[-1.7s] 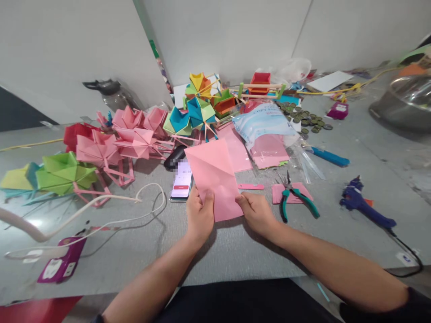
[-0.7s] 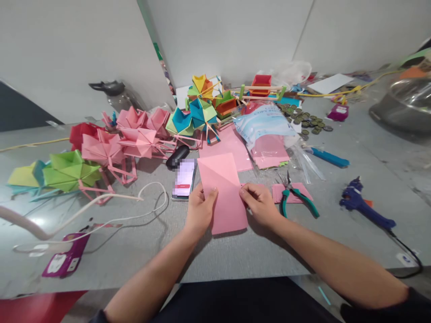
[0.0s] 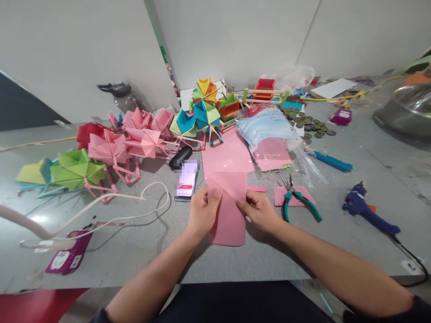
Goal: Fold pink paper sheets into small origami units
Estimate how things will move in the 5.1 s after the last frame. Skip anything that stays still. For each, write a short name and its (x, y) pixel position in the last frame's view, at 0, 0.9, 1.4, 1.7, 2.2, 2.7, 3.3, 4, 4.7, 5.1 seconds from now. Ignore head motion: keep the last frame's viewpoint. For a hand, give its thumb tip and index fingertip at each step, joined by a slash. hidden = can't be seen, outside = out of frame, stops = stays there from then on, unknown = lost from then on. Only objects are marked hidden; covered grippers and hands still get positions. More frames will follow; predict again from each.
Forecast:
pink origami paper sheet: (228, 207) (236, 218) (234, 220) (234, 223) (235, 223) (234, 219) (237, 208) (233, 220) (235, 229) (240, 234)
left hand: (222, 189)/(220, 198) (232, 196)/(229, 198) (230, 198)/(229, 203) (230, 199)/(229, 203) (230, 201)/(229, 202) (231, 199)/(228, 200) (232, 194)/(229, 201) (226, 194)/(227, 199) (225, 194)/(224, 205) (226, 196)/(224, 188)
right hand: (235, 198)/(233, 205) (248, 182)/(247, 197) (236, 194)/(235, 196) (236, 193)/(235, 197) (236, 193)/(235, 198) (233, 201)/(233, 197) (240, 191)/(240, 189) (231, 204)/(233, 198) (245, 187)/(248, 203) (240, 188)/(248, 203)

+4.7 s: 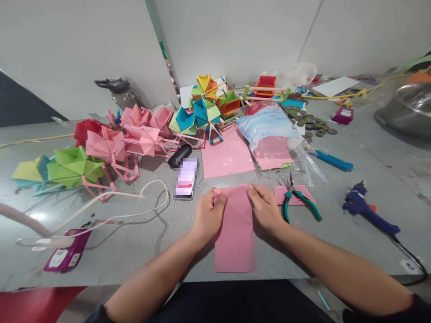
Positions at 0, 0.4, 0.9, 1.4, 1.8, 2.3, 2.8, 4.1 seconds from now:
pink origami paper sheet: (234, 228) (239, 233) (233, 245) (231, 238) (207, 211) (202, 194) (214, 192) (234, 204)
left hand: (225, 193)/(224, 204) (225, 195)/(224, 187) (227, 196)/(231, 197) (214, 190)/(218, 194) (184, 174)/(188, 177) (165, 168)/(168, 169) (179, 165)/(174, 167) (225, 189)/(222, 193)
right hand: (245, 186)/(248, 202) (240, 187)/(248, 202) (229, 199)/(225, 205) (226, 201)/(229, 213) (227, 211)/(233, 223) (229, 216)/(241, 222) (238, 190)/(242, 190) (239, 191)/(243, 190)

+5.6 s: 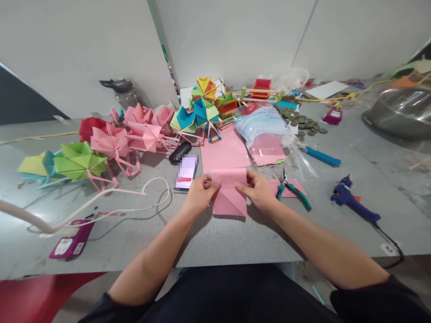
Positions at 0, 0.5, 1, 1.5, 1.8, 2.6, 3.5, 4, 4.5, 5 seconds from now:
pink origami paper sheet: (229, 191) (230, 191) (229, 187) (229, 181) (230, 182) (233, 198) (232, 210) (225, 201) stops
left hand: (222, 184)/(218, 184) (222, 186)/(218, 188) (219, 187)/(218, 181) (219, 187)/(211, 170) (217, 179)/(216, 180) (230, 196)/(233, 198) (230, 197)/(234, 200) (232, 202)/(223, 178) (235, 208)/(237, 203) (233, 204)/(239, 204)
right hand: (232, 187)/(234, 178) (235, 183)/(245, 171) (236, 182)/(239, 179) (236, 187)/(236, 177) (236, 186)/(236, 182) (234, 194)/(233, 194) (231, 196)/(230, 194) (237, 192)/(237, 196) (242, 208)/(236, 212) (241, 201)/(232, 204)

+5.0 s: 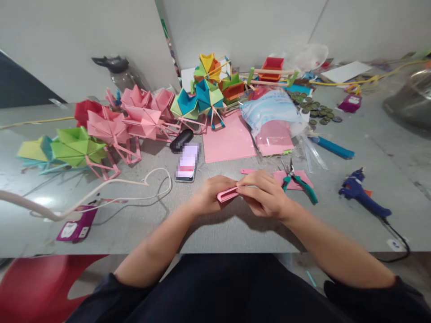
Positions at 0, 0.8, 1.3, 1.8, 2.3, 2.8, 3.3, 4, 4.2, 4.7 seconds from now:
pink origami paper sheet: (228, 195) (228, 194) (228, 194) (233, 182) (234, 178) (233, 178) (231, 184) (230, 188) stops
left hand: (236, 195)/(242, 196) (238, 196)/(243, 197) (239, 196)/(242, 196) (230, 190)/(231, 179) (225, 184)/(228, 183) (224, 180)/(222, 182) (235, 187)/(238, 179) (233, 193)/(240, 186) stops
right hand: (244, 193)/(235, 195) (241, 191)/(237, 191) (242, 189)/(237, 193) (249, 185)/(243, 186) (248, 185)/(243, 186) (244, 186)/(238, 186) (247, 184)/(242, 187) (250, 190)/(241, 188) (249, 188)/(240, 189) (246, 186)/(240, 187)

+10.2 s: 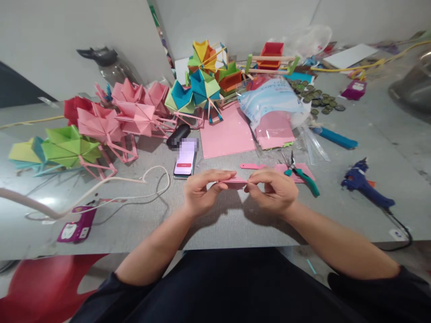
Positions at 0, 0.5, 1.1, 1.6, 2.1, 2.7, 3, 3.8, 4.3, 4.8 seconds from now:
pink origami paper sheet: (233, 183) (233, 185) (230, 189) (232, 196) (235, 198) (230, 201) (232, 201) (230, 191) (233, 195) (235, 196)
left hand: (230, 185)/(234, 179) (226, 188)/(234, 175) (240, 200)/(243, 186) (245, 204)/(246, 199) (225, 194)/(242, 185) (230, 192)/(242, 184) (232, 192)/(242, 186) (219, 179)/(225, 181) (222, 183)/(227, 185) (232, 185)/(234, 184)
right hand: (247, 183)/(244, 187) (248, 185)/(245, 189) (248, 188)/(240, 185) (240, 194)/(239, 197) (241, 191)/(245, 195) (240, 190)/(248, 195) (240, 192)/(245, 198) (238, 185)/(236, 188) (243, 186)/(240, 190) (247, 188)/(239, 193)

